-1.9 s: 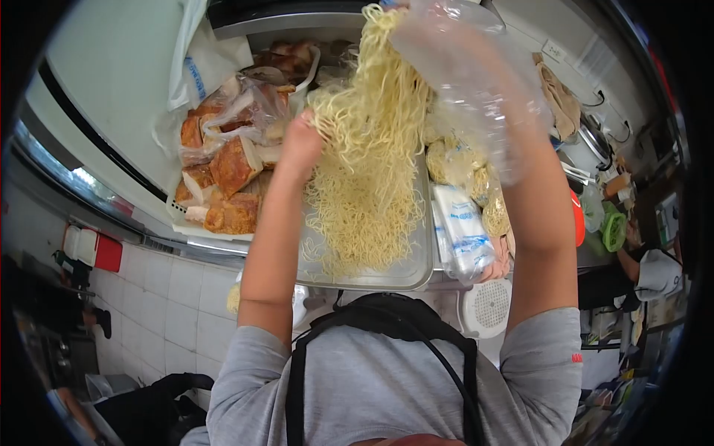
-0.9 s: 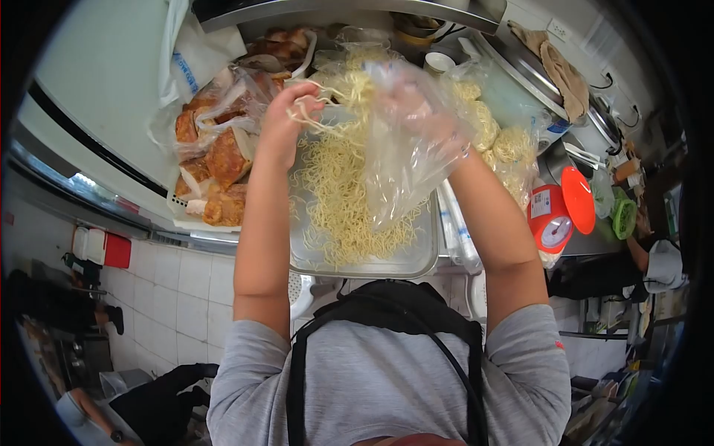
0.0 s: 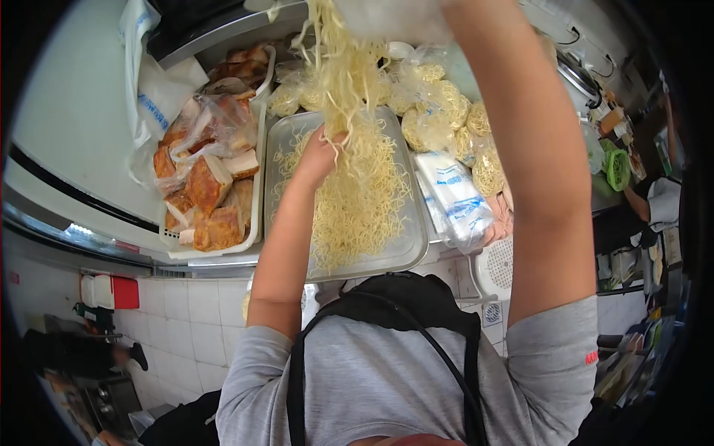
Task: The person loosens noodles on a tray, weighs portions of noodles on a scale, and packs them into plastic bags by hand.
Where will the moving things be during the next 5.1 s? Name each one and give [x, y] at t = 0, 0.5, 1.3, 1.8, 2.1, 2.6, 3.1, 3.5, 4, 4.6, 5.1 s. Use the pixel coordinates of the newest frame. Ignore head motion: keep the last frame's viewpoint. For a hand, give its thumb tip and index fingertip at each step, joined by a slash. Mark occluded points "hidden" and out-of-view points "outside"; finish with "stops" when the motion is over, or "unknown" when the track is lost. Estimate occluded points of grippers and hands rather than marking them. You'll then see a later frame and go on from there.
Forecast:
large bunch of yellow noodles: [344, 61] [317, 85] [361, 61] [369, 36] [438, 1] [604, 69] [582, 136] [555, 151] [558, 152] [563, 158] [563, 158]
clear plastic bag: [390, 17] [421, 92] hidden hidden hidden hidden [621, 136] [593, 170] [599, 171] [604, 199] [577, 246]
left hand: [347, 142]/[348, 133] [277, 87]/[283, 85] [352, 105]/[355, 103] [311, 184]/[311, 178] [302, 198]/[296, 194] [300, 202]/[294, 192] [299, 208]/[286, 200] [322, 227]/[303, 224] [318, 211]/[300, 207] [418, 174]/[402, 150] [389, 182]/[370, 160]
right hand: [400, 1]/outside [359, 23]/[347, 11] outside outside outside unknown

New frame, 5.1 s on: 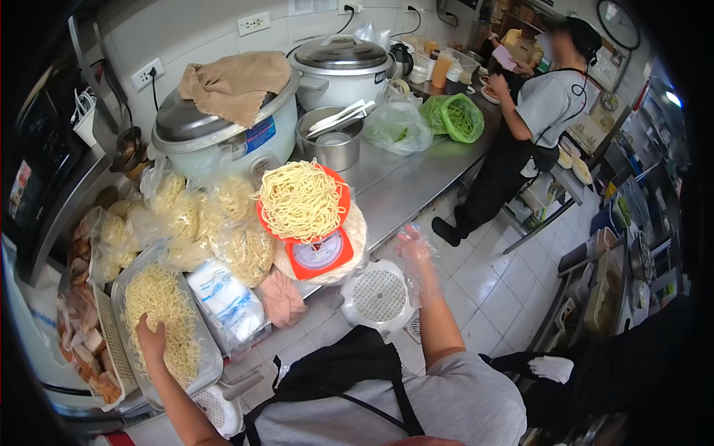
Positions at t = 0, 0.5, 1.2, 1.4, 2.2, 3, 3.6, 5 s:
clear plastic bag: [416, 259] [415, 342] [395, 352] [407, 344] [403, 337] [400, 334] [387, 344] [374, 366]
small bunch of yellow noodles: hidden hidden hidden hidden [126, 303] [110, 314] [54, 295] [47, 270]
left hand: [160, 324]/[143, 313] [159, 329]/[146, 318] [152, 326]/[149, 332] [147, 324]/[146, 328] [115, 304]/[116, 306] [99, 314]/[93, 302] [23, 284]/[19, 268] unknown
right hand: [404, 242]/[408, 230] [407, 330]/[412, 328] [385, 345]/[395, 342] [397, 345]/[401, 343] [394, 336]/[401, 327] [387, 335]/[391, 330] [379, 338]/[381, 338] [368, 355]/[371, 349]

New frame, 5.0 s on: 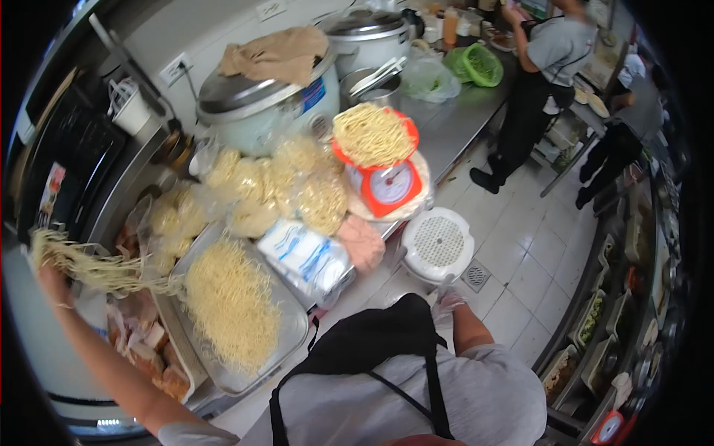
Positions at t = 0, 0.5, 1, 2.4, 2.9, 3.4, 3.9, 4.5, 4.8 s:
clear plastic bag: [448, 306] [371, 276] [233, 340] [400, 261] [453, 232] [455, 237] [467, 207] [431, 158] [444, 128]
small bunch of yellow noodles: [95, 265] [84, 264] [89, 289] [203, 62] [344, 61] [374, 124] [374, 122] hidden hidden
left hand: [44, 251]/[45, 239] [53, 246]/[55, 237] [36, 272]/[39, 268] outside [336, 12]/[342, 16] [369, 125]/[372, 106] [373, 120]/[364, 101] [373, 132]/[356, 108] [353, 111]/[338, 106]
right hand: [442, 296]/[443, 289] [340, 298]/[323, 263] [198, 334]/[181, 318] [376, 252]/[378, 220] [443, 217]/[442, 200] [445, 225]/[450, 201] [450, 188]/[461, 167] [408, 148]/[401, 138] [418, 118]/[413, 104]

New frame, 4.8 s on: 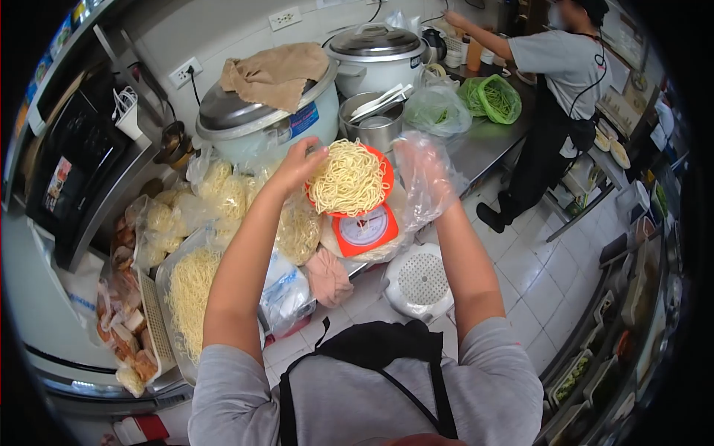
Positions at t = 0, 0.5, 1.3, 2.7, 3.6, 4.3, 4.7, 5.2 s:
large bunch of yellow noodles: [349, 178] [349, 178] [349, 178] [341, 186] [346, 140] [324, 166] [231, 190] [220, 241]
clear plastic bag: [425, 176] [453, 179] [448, 207] [358, 180] [345, 150] [325, 169] [244, 190] [233, 264]
left hand: [325, 150]/[315, 141] [313, 146]/[313, 148] [304, 145]/[307, 149] [336, 157]/[332, 153] [326, 207]/[325, 208] [324, 193]/[324, 183] [259, 209]/[263, 190] [213, 271]/[212, 251]
right hand: [398, 163]/[395, 146] [418, 151]/[418, 120] [406, 217]/[413, 147] [339, 182]/[336, 171] [347, 144]/[364, 106] [348, 186]/[355, 183] [260, 201]/[260, 205] [222, 263]/[224, 271]

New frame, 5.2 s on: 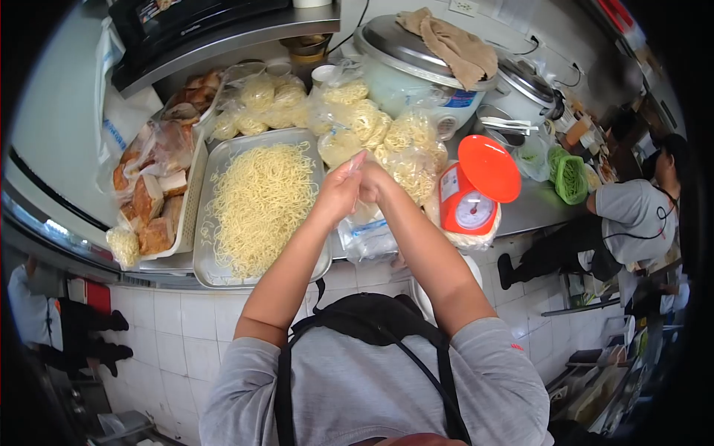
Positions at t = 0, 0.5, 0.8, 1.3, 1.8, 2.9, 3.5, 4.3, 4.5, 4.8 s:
large bunch of yellow noodles: [387, 150] [336, 179] [360, 179] [426, 128] hidden [457, 145] stops
clear plastic bag: [359, 178] [344, 184] [360, 180] [421, 111] [431, 107] [459, 142] stops
white and blue pack of plastic bags: [368, 235] [368, 235] [368, 235] [368, 235] [368, 235] [360, 202] [360, 203] [362, 209] [356, 207] [352, 211]
clear plastic bag: hidden hidden hidden hidden hidden hidden hidden [369, 196] [307, 178] [288, 181]
left hand: [356, 172]/[359, 154] [317, 165]/[318, 146] [364, 188]/[356, 159] [421, 61]/[424, 64] [463, 114]/[463, 119] [376, 224]/[371, 219] [354, 231]/[354, 224] [367, 204]/[367, 197] [304, 173]/[316, 179] [288, 177]/[301, 183]
right hand: [341, 171]/[336, 180] [355, 189]/[365, 180] [363, 167]/[368, 163] [481, 252]/[483, 254] [481, 271]/[480, 269] [395, 231]/[393, 229] [365, 241]/[369, 243] [387, 196]/[384, 188] [409, 225]/[409, 211] [403, 229]/[407, 218]

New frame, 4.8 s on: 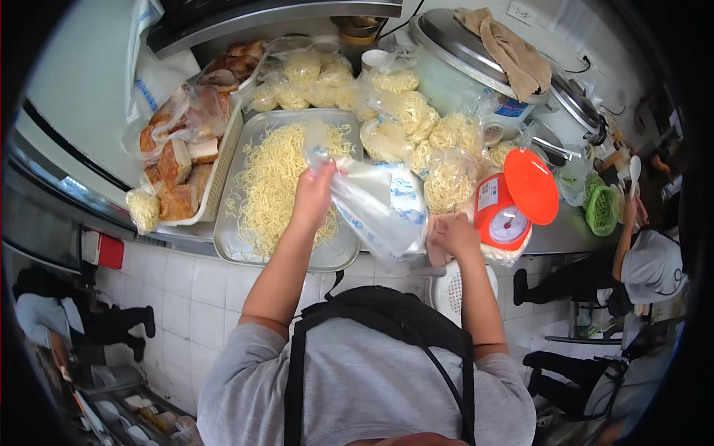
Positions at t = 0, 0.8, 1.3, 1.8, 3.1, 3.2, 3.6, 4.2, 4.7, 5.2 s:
clear plastic bag: [329, 167] [389, 222] [427, 316] [483, 315] [307, 173] [316, 166] [312, 159] [302, 43] [305, 151] [328, 148]
bunch of yellow noodles: hidden hidden hidden hidden hidden hidden [280, 147] [245, 53] [271, 146] [289, 112]
left hand: [330, 163]/[343, 171] [360, 254]/[362, 246] [434, 301]/[439, 286] [454, 297]/[451, 289] [273, 233]/[274, 238] [273, 223]/[273, 232] [277, 234]/[279, 237] [206, 171]/[209, 172] [212, 193]/[215, 194] [223, 174]/[220, 160]
right hand: [437, 233]/[442, 222] [392, 232]/[389, 237] [442, 306]/[451, 316] [519, 328]/[527, 325] [310, 138]/[311, 131] [318, 126]/[315, 125] [289, 138]/[295, 133] outside [279, 125]/[279, 123] [301, 101]/[306, 83]

